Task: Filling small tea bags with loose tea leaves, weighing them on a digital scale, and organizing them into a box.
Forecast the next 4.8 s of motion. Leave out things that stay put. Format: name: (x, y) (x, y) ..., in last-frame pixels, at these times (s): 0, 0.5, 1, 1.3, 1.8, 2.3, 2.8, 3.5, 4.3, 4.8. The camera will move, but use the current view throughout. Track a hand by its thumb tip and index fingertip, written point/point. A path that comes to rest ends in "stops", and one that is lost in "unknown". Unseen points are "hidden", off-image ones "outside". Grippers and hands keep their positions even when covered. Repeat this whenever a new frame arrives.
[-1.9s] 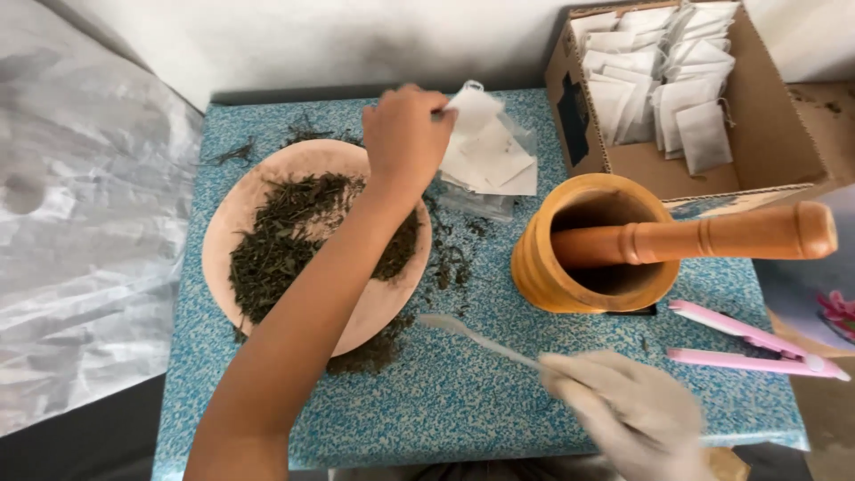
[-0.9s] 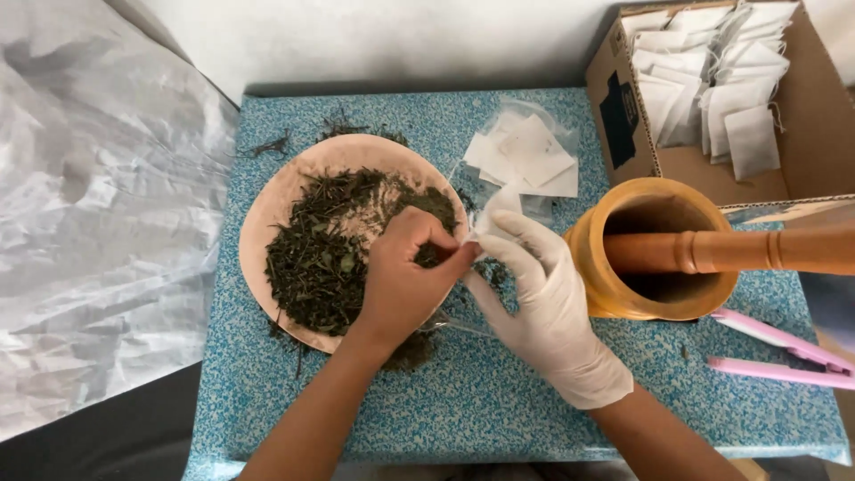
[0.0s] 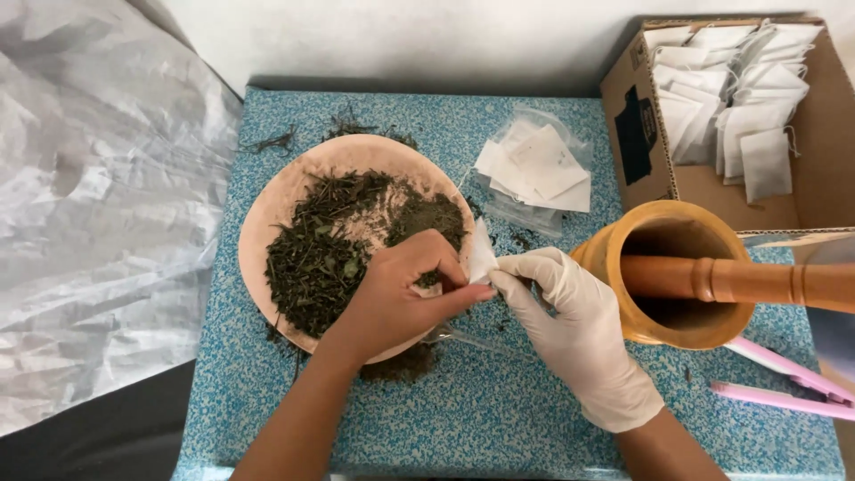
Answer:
white tea bag: (481, 254) (503, 246) (487, 239) (496, 234) (493, 291) (481, 283) (436, 249) (352, 198) (313, 204) (321, 206)
clear plastic spoon: (461, 337) (461, 337) (461, 337) (461, 337) (461, 337) (461, 337) (461, 337) (461, 337) (442, 215) (430, 176)
left hand: (486, 295)/(459, 296) (489, 271)/(479, 265) (511, 295)/(501, 285) (498, 289)/(501, 266) (498, 278)/(517, 250) (481, 283)/(498, 249) (489, 269)/(496, 265) (402, 191)/(378, 199) (354, 186)/(332, 189) (358, 190)/(339, 195)
right hand: (495, 282)/(499, 269) (517, 276)/(518, 270) (508, 267)/(499, 270) (515, 270)/(509, 261) (504, 285)/(506, 284) (506, 293)/(485, 260) (484, 295)/(480, 268) (454, 324)/(463, 296) (490, 230)/(481, 203) (497, 147)/(496, 171)

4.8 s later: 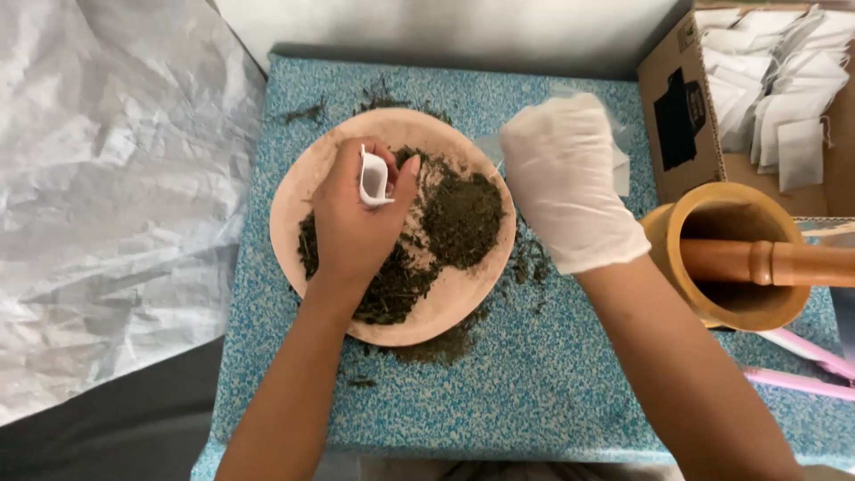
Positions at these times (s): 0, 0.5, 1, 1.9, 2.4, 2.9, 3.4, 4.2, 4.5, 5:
white tea bag: (374, 178) (379, 187) (391, 182) (408, 191) (424, 201) (430, 196) (424, 198) (395, 182) stops
clear plastic spoon: (492, 150) (491, 163) (480, 177) (458, 176) (445, 186) hidden hidden (486, 149) (471, 144) (481, 189)
left hand: (415, 162)/(393, 167) (418, 174)/(397, 176) (421, 169)/(399, 166) (440, 205)/(419, 181) (445, 213)/(418, 206) (452, 211)/(435, 160) (460, 210)/(435, 184) (426, 182)/(411, 150) (424, 180)/(408, 143) (425, 178)/(408, 139)
right hand: (549, 125)/(546, 150) (515, 155)/(532, 170) (487, 165)/(478, 165) (497, 170)/(468, 163) (490, 171)/(480, 182) (528, 148)/(514, 171) (524, 121)/(508, 164) (548, 134)/(536, 154) (525, 140)/(488, 131) (508, 196)/(481, 180)

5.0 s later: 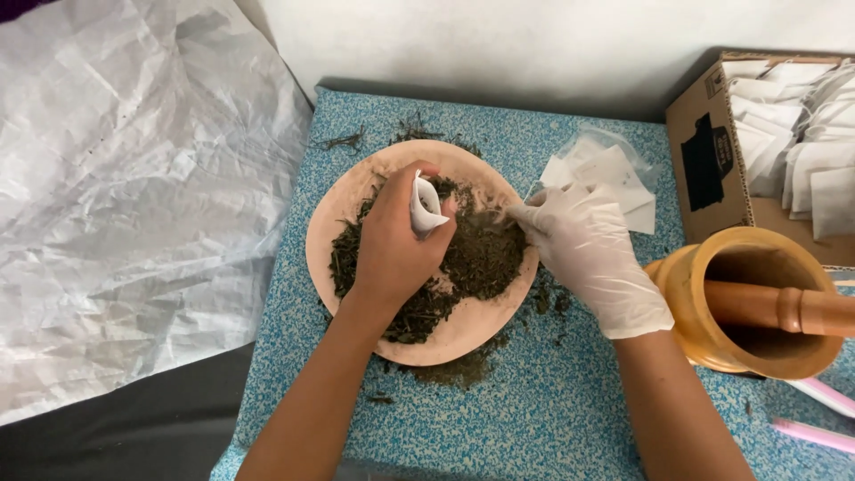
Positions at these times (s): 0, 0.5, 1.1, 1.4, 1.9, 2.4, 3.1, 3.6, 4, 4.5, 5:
white tea bag: (426, 206) (429, 203) (445, 216) (450, 220) (429, 226) (405, 212) (631, 430) (715, 431) (674, 414) (657, 415) (645, 413)
clear plastic spoon: (502, 216) (495, 222) (482, 204) (461, 208) (473, 202) (482, 197) (482, 216) stops
small black digital scale: hidden hidden hidden hidden hidden hidden (711, 339) (711, 339) (726, 356) (737, 357) (738, 367)
left hand: (450, 205)/(435, 168) (450, 208)/(433, 172) (462, 235)/(453, 188) (467, 236)/(458, 197) (448, 229)/(439, 176) (420, 196)/(439, 133) (641, 413)/(623, 407) (722, 442)/(695, 437) (670, 422)/(651, 417) (657, 423)/(638, 424) (645, 424)/(629, 420)
right hand: (528, 224)/(503, 208) (532, 214)/(512, 202) (561, 187)/(479, 172) (519, 198)/(509, 216) (525, 157)/(520, 181) (510, 204)/(499, 188) (630, 451)/(625, 431) (767, 389)/(813, 359) (746, 377)/(778, 345) (718, 359)/(782, 339) (704, 347)/(790, 343)

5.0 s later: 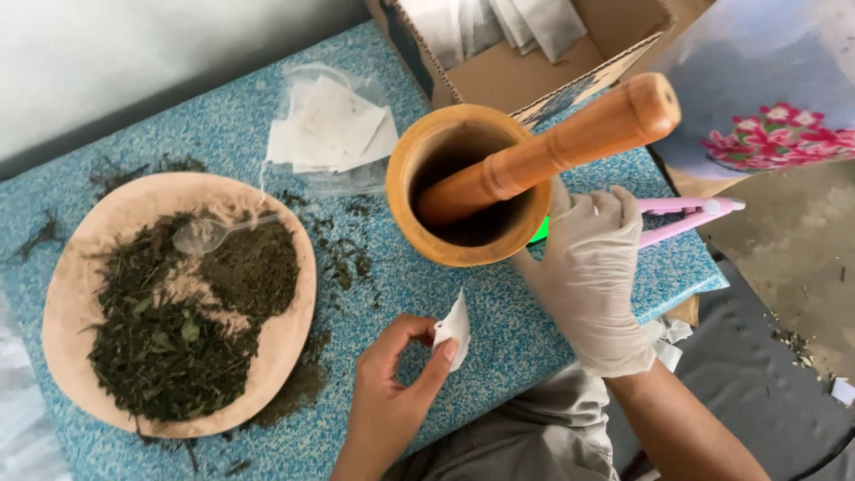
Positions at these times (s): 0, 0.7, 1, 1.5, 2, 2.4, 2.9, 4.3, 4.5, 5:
white tea bag: (454, 330) (371, 356) (316, 392) (347, 330) (348, 284) (337, 288) (355, 289) (359, 287) (364, 288) (372, 292)
small black digital scale: (538, 224) (463, 334) (415, 318) (402, 315) stops
left hand: (451, 344)/(448, 343) (364, 375)/(363, 365) (313, 413)/(310, 393) (344, 335)/(347, 326) (336, 287)/(339, 281) (316, 294)/(316, 291) (336, 295)/(333, 288) (343, 291)/(344, 261) (348, 289)/(347, 261) (354, 287)/(349, 260)
right hand: (498, 227)/(556, 183) (463, 369)/(478, 284) (392, 375)/(443, 256) (430, 362)/(447, 268) (427, 356)/(407, 259) (415, 360)/(399, 254) (468, 282)/(455, 274) (495, 253)/(517, 267) (460, 253)/(577, 167) (470, 242)/(534, 170)

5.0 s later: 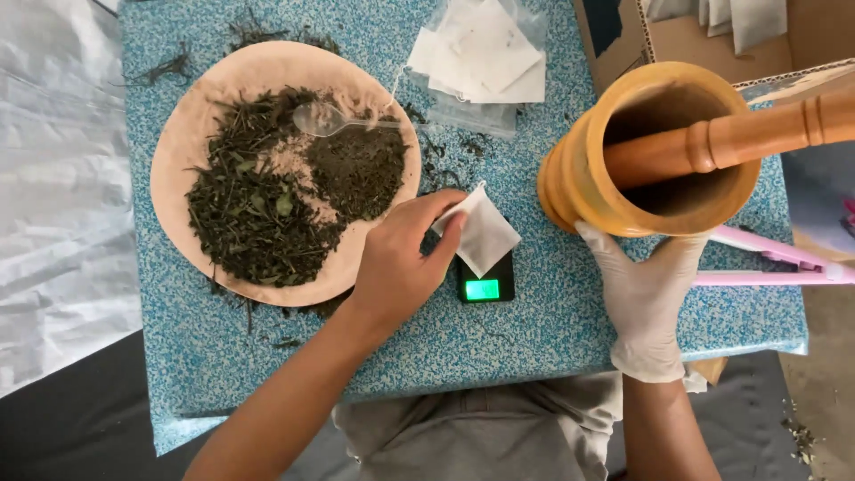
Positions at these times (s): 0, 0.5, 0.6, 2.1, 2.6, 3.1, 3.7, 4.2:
white tea bag: (481, 231) (473, 229) (473, 229) (476, 230) (791, 183) hidden hidden hidden
left hand: (462, 221)/(463, 194) (441, 210)/(439, 167) (433, 206)/(430, 167) (457, 207)/(446, 218) (655, 162)/(629, 173) (597, 68)/(600, 42) (428, 143)/(435, 124) (389, 143)/(397, 116)
right hand: (586, 218)/(691, 167) (584, 218)/(698, 172) (585, 234)/(741, 191) (530, 292)/(533, 263) outside/(840, 304) outside (615, 39)/(603, 31) (720, 251)/(696, 212)

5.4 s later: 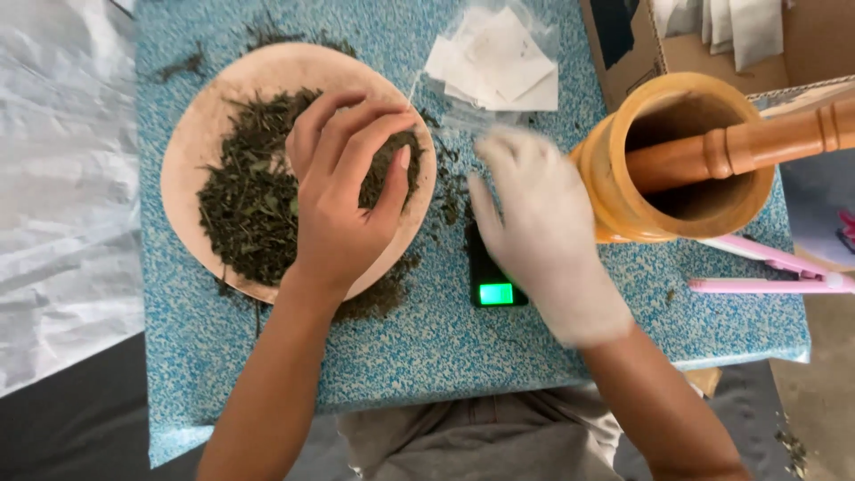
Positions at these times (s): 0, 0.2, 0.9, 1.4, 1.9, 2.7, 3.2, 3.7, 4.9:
clear plastic spoon: (438, 123) (438, 123) (438, 123) (438, 123) (438, 123) (438, 123) (438, 123) (438, 123) (355, 109)
white tea bag: (509, 53) (509, 53) (460, 65) (430, 83) (414, 116) (414, 143) (415, 182) (398, 177) (129, 134)
left hand: (399, 145)/(412, 120) (387, 141)/(396, 115) (407, 149)/(414, 123) (415, 147)/(407, 123) (403, 152)/(401, 140) (440, 177)/(428, 169) (456, 192)/(448, 191) (425, 179)/(430, 162) (272, 102)/(244, 95)
right hand: (477, 174)/(484, 157) (510, 78)/(519, 32) (482, 41)/(490, 53) (483, 116)/(497, 96) (456, 143)/(451, 104) (441, 169)/(427, 141) (439, 200)/(421, 196) (427, 214)/(412, 200) (368, 97)/(380, 100)

